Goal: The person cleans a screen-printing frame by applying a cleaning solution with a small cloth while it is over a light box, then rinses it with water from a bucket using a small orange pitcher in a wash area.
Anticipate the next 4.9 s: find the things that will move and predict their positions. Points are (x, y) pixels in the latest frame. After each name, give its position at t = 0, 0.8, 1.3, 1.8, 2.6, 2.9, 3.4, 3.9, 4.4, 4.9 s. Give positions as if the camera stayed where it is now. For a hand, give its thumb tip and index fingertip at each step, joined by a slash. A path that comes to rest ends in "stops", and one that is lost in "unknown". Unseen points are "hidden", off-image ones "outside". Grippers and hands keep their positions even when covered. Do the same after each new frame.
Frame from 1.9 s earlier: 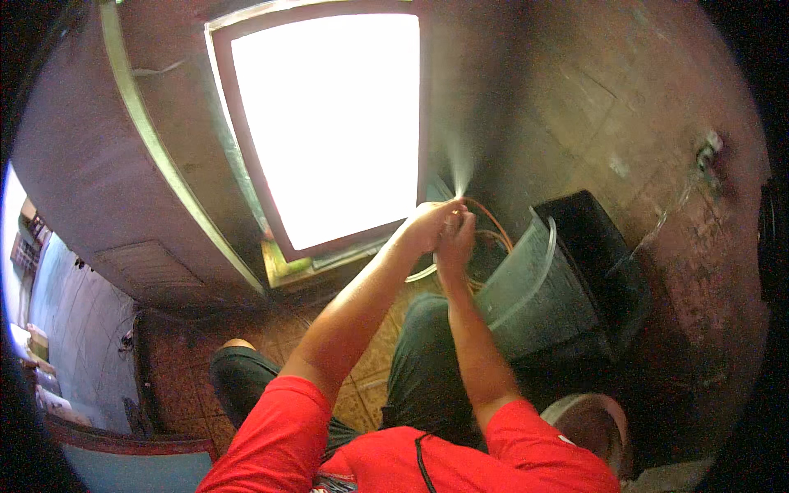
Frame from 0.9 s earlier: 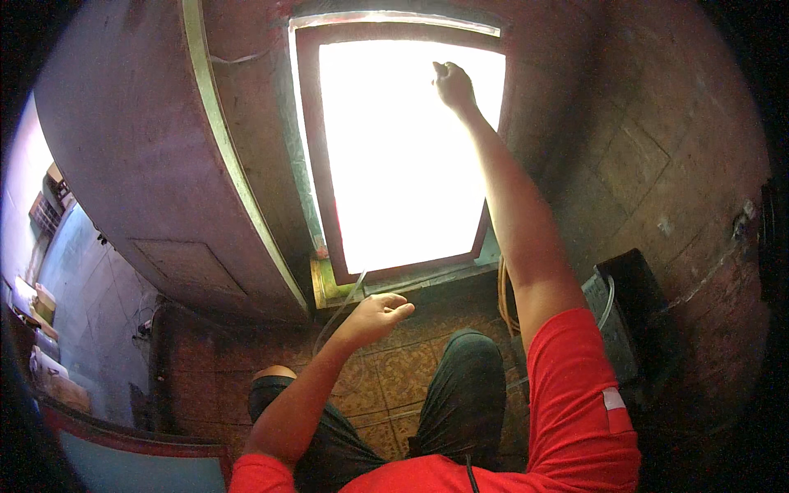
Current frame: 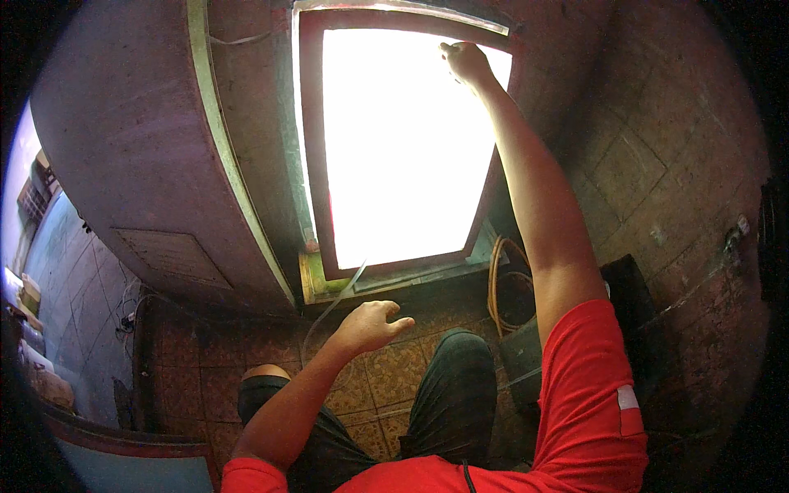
hose with spray nozzle: (448, 49) (450, 45) (455, 48) (447, 49) (447, 64) (445, 57) (441, 57) (433, 58) (434, 53) (438, 62)
left hand: (409, 322)/(393, 310) (404, 324)/(385, 311) (402, 324)/(382, 308) (403, 325)/(380, 307) (404, 326)/(381, 310) (404, 326)/(381, 309) (405, 327)/(382, 312) stops

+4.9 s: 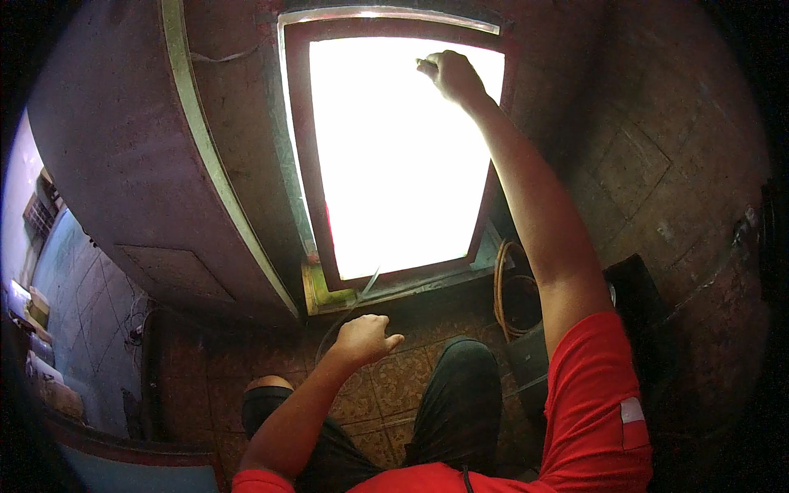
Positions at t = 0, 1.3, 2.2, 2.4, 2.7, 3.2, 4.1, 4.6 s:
hose with spray nozzle: (424, 65) (433, 65) (423, 64) (416, 74) (408, 82) (403, 90) (413, 82) (415, 89)
right hand: (418, 64)/(428, 63) (425, 64)/(433, 65) (416, 61)/(425, 62) (409, 71)/(417, 69) (401, 83)/(406, 78) (403, 83)/(409, 88) (402, 80)/(406, 87) (408, 85)/(412, 91)

